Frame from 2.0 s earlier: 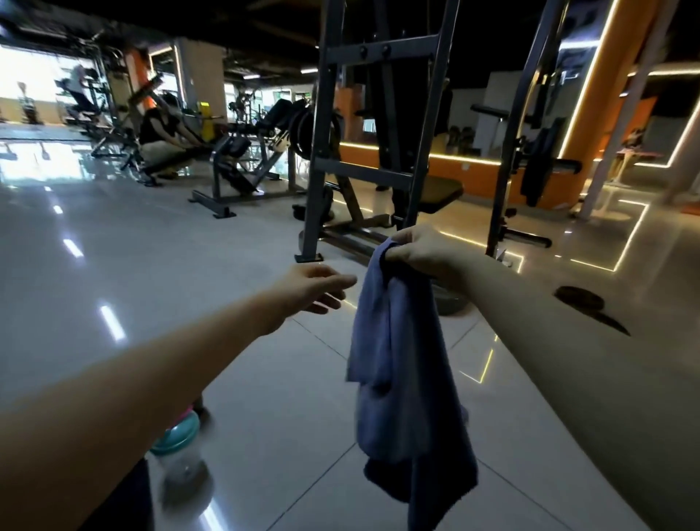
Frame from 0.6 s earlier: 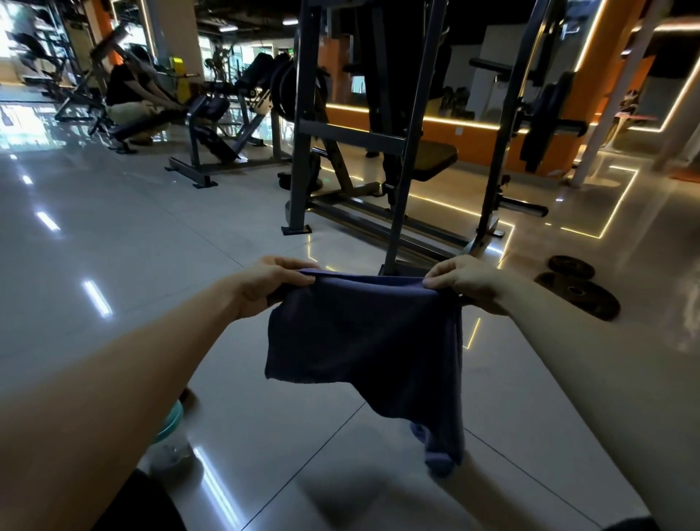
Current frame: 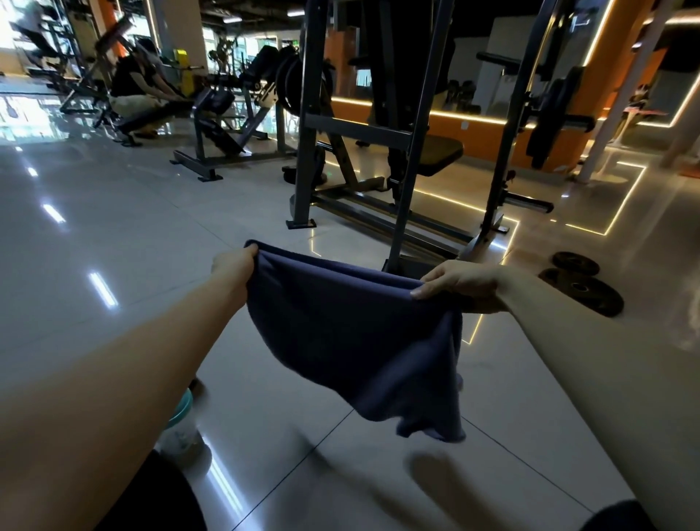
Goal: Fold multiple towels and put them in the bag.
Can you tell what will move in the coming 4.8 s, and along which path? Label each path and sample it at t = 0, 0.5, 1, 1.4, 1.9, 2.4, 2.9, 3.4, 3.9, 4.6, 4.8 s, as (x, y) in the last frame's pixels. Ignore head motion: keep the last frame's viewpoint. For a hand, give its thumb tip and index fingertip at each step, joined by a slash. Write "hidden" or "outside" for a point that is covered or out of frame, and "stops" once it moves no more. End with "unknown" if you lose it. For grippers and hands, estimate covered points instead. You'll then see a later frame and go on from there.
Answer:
blue-purple fitness towel: (363, 339) (353, 352) (366, 343) (356, 358) (346, 338) (362, 355) (356, 388) (365, 350) (366, 357) (374, 359) (372, 360)
left hand: (257, 243)/(248, 258) (234, 268)/(225, 279) (367, 290)/(373, 279) (307, 290)/(308, 295) (267, 291)/(272, 295) (284, 308)/(299, 305) (324, 279)/(335, 282) (356, 263)/(363, 255) (358, 260)/(367, 262) (363, 264)/(367, 267) (367, 258)/(366, 262)
right hand: (415, 297)/(411, 304) (429, 293)/(434, 296) (370, 271)/(369, 276) (383, 284)/(391, 292) (427, 307)/(424, 305) (418, 247)/(403, 248) (383, 271)/(367, 274) (373, 261)/(366, 261) (374, 258)/(373, 258) (371, 267)/(367, 260) (372, 263)/(373, 265)

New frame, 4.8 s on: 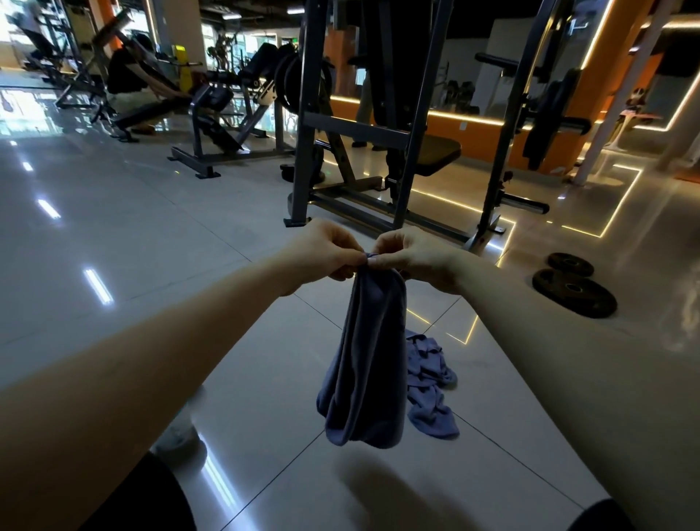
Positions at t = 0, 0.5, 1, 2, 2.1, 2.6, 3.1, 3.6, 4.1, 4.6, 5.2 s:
blue-purple fitness towel: (367, 356) (391, 313) (406, 315) (441, 347) (436, 343) (424, 327) (401, 329) (380, 326) (382, 321) (375, 331) (370, 329)
left hand: (363, 256)/(363, 259) (363, 319)/(361, 321) (353, 283)/(354, 291) (449, 280)/(445, 288) (445, 271)/(446, 280) (405, 268)/(410, 275) (367, 280)/(368, 281) (307, 291)/(310, 297) (315, 276)/(313, 279) (331, 277)/(326, 279) (287, 287)/(290, 284)
right hand: (369, 260)/(369, 263) (427, 202)/(424, 203) (461, 208)/(457, 210) (453, 218)/(437, 222) (453, 222)/(440, 226) (457, 238)/(455, 241) (468, 242)/(463, 241) (468, 253)/(467, 252) (466, 279)/(467, 278) (470, 281)/(473, 278) (458, 284)/(454, 277)

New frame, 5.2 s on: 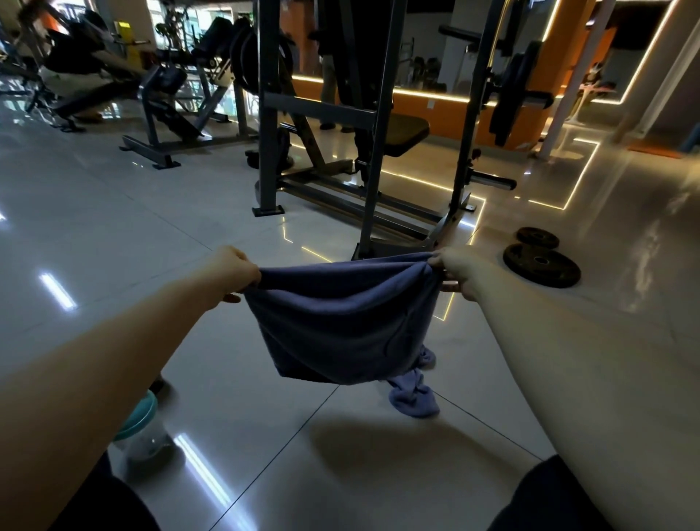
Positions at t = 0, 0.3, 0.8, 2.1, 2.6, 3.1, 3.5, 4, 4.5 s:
blue-purple fitness towel: (345, 320) (346, 332) (349, 326) (353, 324) (361, 332) (366, 328) (362, 328) (360, 331) (346, 311)
left hand: (253, 283)/(256, 279) (252, 293)/(254, 293) (232, 311)/(239, 312) (243, 304)/(245, 301) (249, 324)/(254, 318) (261, 313)/(267, 305) (263, 298)/(269, 304) (276, 288)/(270, 298) (253, 264)/(242, 262)
right hand: (430, 267)/(427, 259) (437, 267)/(434, 265) (423, 259)/(420, 255) (430, 249)/(429, 247) (435, 244)/(436, 242) (441, 242)/(446, 239) (447, 245)/(449, 242) (454, 251)/(457, 255) (438, 241)/(432, 239)

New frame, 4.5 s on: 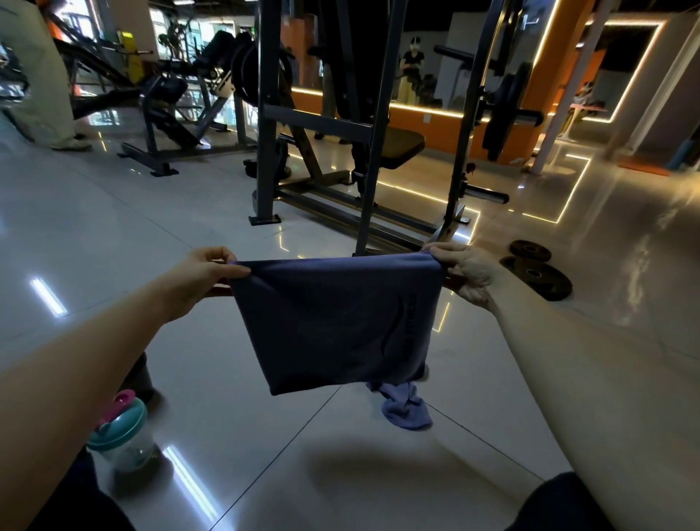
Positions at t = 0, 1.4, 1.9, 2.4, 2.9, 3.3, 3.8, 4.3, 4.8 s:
blue-purple fitness towel: (339, 321) (322, 331) (326, 323) (318, 328) (353, 369) (317, 371) (319, 356) (324, 360) (323, 364)
left hand: (248, 273)/(237, 271) (234, 265)/(236, 266) (223, 266)/(228, 273) (200, 283)/(205, 283) (328, 278)/(332, 263) (327, 273)/(327, 275) (269, 270)/(273, 272) (243, 300)/(245, 297) (235, 303)/(236, 301)
right hand: (430, 254)/(425, 251) (416, 272)/(414, 272) (408, 261)/(405, 262) (372, 245)/(363, 240) (335, 264)/(339, 268) (341, 278)/(327, 288) (350, 335)/(349, 322) (387, 336)/(389, 326) (389, 316)/(388, 310)

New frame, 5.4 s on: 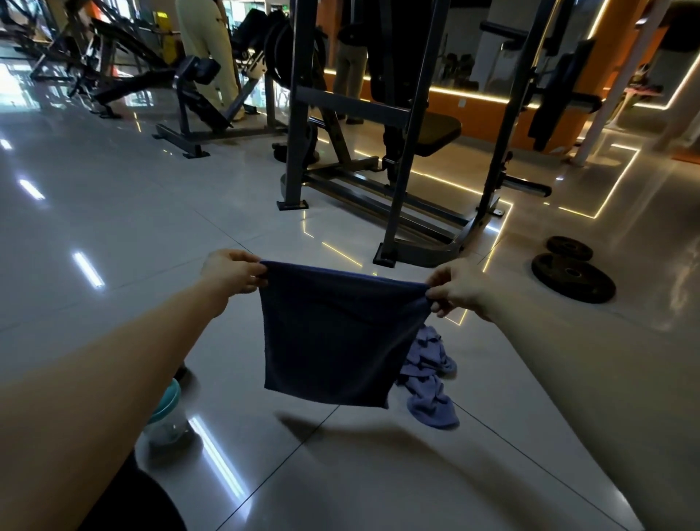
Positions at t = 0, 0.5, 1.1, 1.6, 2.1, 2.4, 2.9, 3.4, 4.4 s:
blue-purple fitness towel: (337, 334) (329, 344) outside (340, 497) (334, 486) stops
left hand: (262, 269)/(262, 266) (242, 331)/(245, 330) outside (257, 474)/(262, 467) (268, 449)/(267, 449) (267, 443)/(268, 443) (356, 497)/(344, 451) (360, 501)/(357, 448) (359, 502)/(355, 450)
right hand: (431, 293)/(427, 291) (408, 336)/(403, 333) outside (416, 465)/(412, 467) (404, 453)/(398, 454) (396, 457)/(398, 455) (372, 475)/(384, 477) (380, 446)/(400, 453) (396, 461)/(382, 455)

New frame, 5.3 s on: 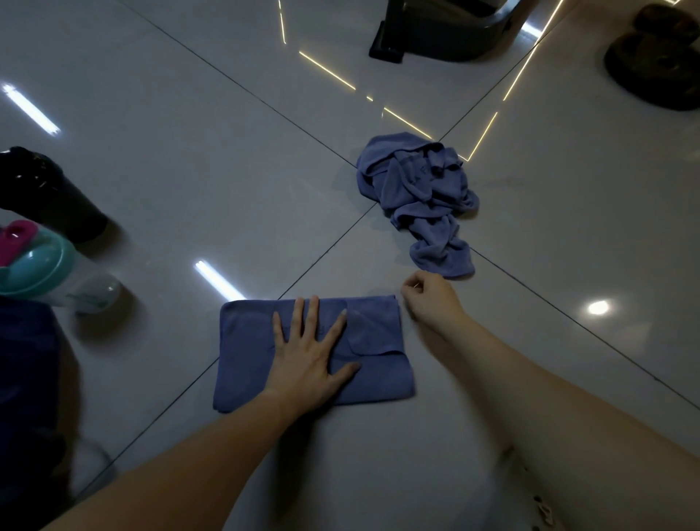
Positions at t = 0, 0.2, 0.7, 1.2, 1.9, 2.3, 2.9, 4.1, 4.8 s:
blue-purple fitness towel: (312, 353) (312, 354) (313, 356) (313, 356) (299, 362) (284, 375) (270, 214) (326, 374) (330, 370)
left hand: (357, 358)/(340, 308) (361, 355)/(339, 300) (355, 360)/(332, 306) (281, 349)/(244, 315) (251, 384)/(215, 382) (250, 385)/(241, 377) (220, 217)/(217, 210) (281, 341)/(280, 344) (313, 349)/(306, 315)
right hand: (405, 288)/(405, 295) (352, 343)/(372, 327) (416, 296)/(416, 290) (372, 346)/(391, 311) (267, 316)/(262, 301) (270, 313)/(270, 306) (356, 199)/(332, 169) (374, 339)/(379, 346) (344, 353)/(339, 322)

